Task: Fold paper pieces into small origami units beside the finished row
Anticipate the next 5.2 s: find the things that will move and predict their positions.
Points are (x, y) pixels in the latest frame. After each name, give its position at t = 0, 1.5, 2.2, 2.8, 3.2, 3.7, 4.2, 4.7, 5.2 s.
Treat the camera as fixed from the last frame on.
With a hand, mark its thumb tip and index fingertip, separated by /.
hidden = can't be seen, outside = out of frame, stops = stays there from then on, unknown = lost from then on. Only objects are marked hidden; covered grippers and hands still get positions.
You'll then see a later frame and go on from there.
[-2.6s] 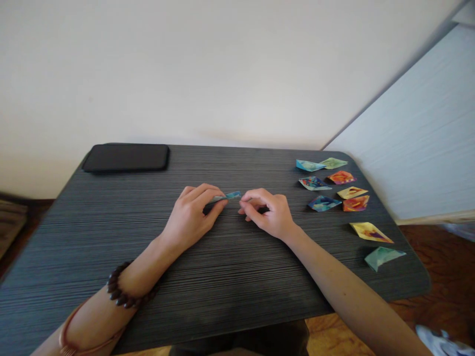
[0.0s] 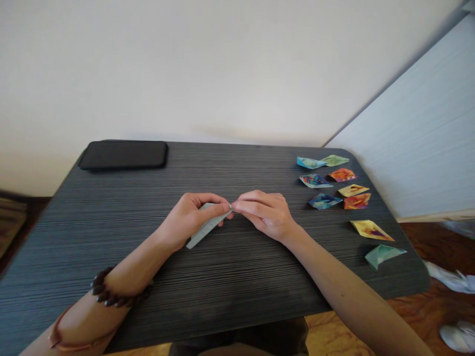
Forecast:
light blue folded origami paper: (209, 225) (212, 207) (230, 198) (232, 199) (232, 200) (239, 201) (240, 196) (236, 188) (229, 190)
left hand: (229, 205)/(231, 213) (226, 206)/(225, 207) (226, 205)/(219, 194) (220, 200)/(216, 195) (218, 199)/(220, 201) (222, 199)/(217, 195) (215, 201)/(220, 198) (209, 193)/(211, 194) (207, 186)/(203, 181)
right hand: (242, 212)/(231, 211) (245, 205)/(239, 207) (240, 206)/(237, 203) (241, 207)/(238, 204) (244, 204)/(239, 204) (239, 209)/(240, 208) (241, 206)/(241, 190) (250, 196)/(258, 187) (253, 190)/(250, 190)

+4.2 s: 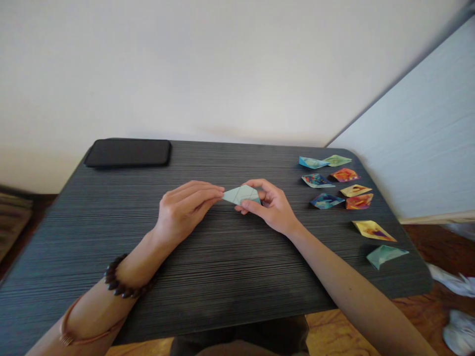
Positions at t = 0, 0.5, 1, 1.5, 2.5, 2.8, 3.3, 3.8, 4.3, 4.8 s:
light blue folded origami paper: (242, 195) (238, 186) (231, 189) (232, 190) (229, 187) (222, 184) (231, 201) (232, 202) (235, 207) (231, 209)
left hand: (218, 199)/(222, 197) (211, 191)/(214, 193) (210, 185)/(206, 179) (211, 183)/(208, 176) (213, 182)/(212, 177) (220, 185)/(220, 179) (231, 199)/(231, 186) (231, 199)/(232, 186) (231, 207)/(236, 191) (223, 206)/(227, 194)
right hand: (243, 204)/(244, 188) (252, 195)/(261, 186) (255, 189)/(252, 189) (256, 188)/(253, 192) (252, 194)/(253, 194) (240, 206)/(239, 204) (233, 213)/(239, 212) (235, 210)/(239, 214) (239, 206)/(247, 217) (241, 205)/(245, 214)

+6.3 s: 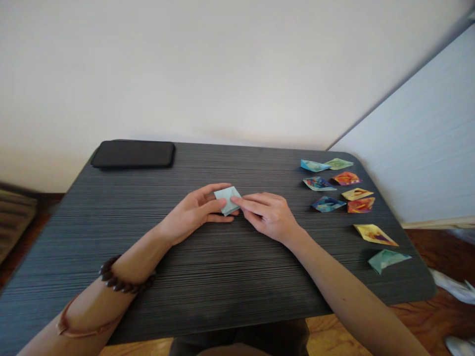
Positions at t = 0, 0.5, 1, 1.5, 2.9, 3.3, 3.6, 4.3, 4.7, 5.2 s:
left hand: (224, 200)/(231, 187) (229, 205)/(230, 188) (234, 212)/(237, 194) (234, 209)/(236, 194) (236, 210)/(238, 199) (234, 209)/(237, 198) (235, 209)/(238, 199) (234, 207)/(237, 197) stops

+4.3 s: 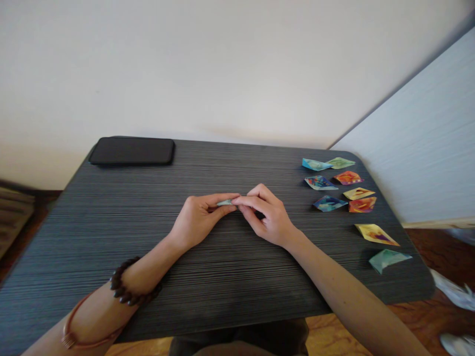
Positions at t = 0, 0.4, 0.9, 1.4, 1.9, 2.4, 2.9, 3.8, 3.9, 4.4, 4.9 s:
light blue folded origami paper: (226, 203) (225, 203) (225, 202) (227, 198) (228, 200) (227, 199) (225, 199) (232, 202) (233, 202) (234, 205) (236, 206)
right hand: (244, 208)/(232, 203) (245, 209)/(231, 204) (245, 208)/(229, 204) (246, 207)/(238, 200) (245, 205)/(240, 200) (245, 207)/(235, 200) (245, 207)/(233, 198) (245, 204)/(245, 206) (245, 205)/(243, 206) (244, 205)/(242, 207) (242, 205)/(241, 202)

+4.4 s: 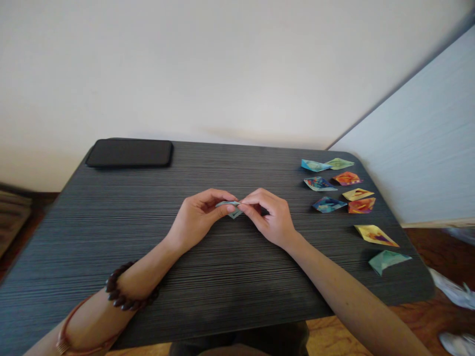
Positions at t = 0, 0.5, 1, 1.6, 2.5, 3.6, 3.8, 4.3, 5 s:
left hand: (235, 208)/(234, 200) (234, 205)/(234, 199) (231, 203)/(232, 200) (229, 207)/(231, 206) (220, 208)/(229, 207) (223, 207)/(224, 207) (223, 207)/(223, 204) (224, 204)/(223, 205) (225, 205)/(219, 207)
right hand: (243, 207)/(241, 210) (241, 207)/(239, 204) (240, 204)/(240, 208) (244, 201)/(242, 200) (242, 215)/(237, 207) (244, 209)/(237, 208) (243, 206)/(240, 206) stops

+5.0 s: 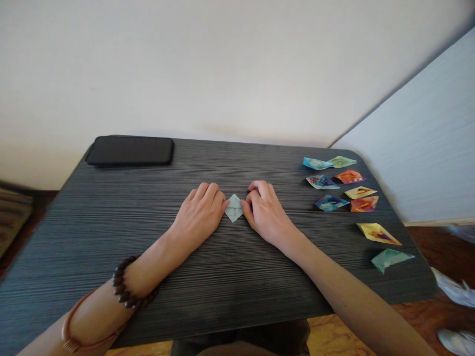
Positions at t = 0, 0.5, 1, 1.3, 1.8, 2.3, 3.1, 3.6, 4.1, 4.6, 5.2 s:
left hand: (227, 203)/(220, 205) (225, 204)/(232, 201) (227, 205)/(233, 199) (227, 206)/(233, 199) (226, 207)/(232, 198) (227, 217)/(233, 201) (223, 207)/(233, 200) (226, 210)/(234, 199) (228, 201)/(231, 190) (229, 209)/(226, 207) (218, 214)/(230, 215)
right hand: (245, 202)/(245, 205) (246, 204)/(247, 202) (247, 209)/(238, 213) (251, 207)/(240, 211) (259, 202)/(241, 204) (256, 208)/(240, 203) (248, 214)/(232, 210) (241, 217)/(235, 203) (242, 206)/(238, 193) (239, 211)/(241, 209) (248, 214)/(235, 215)

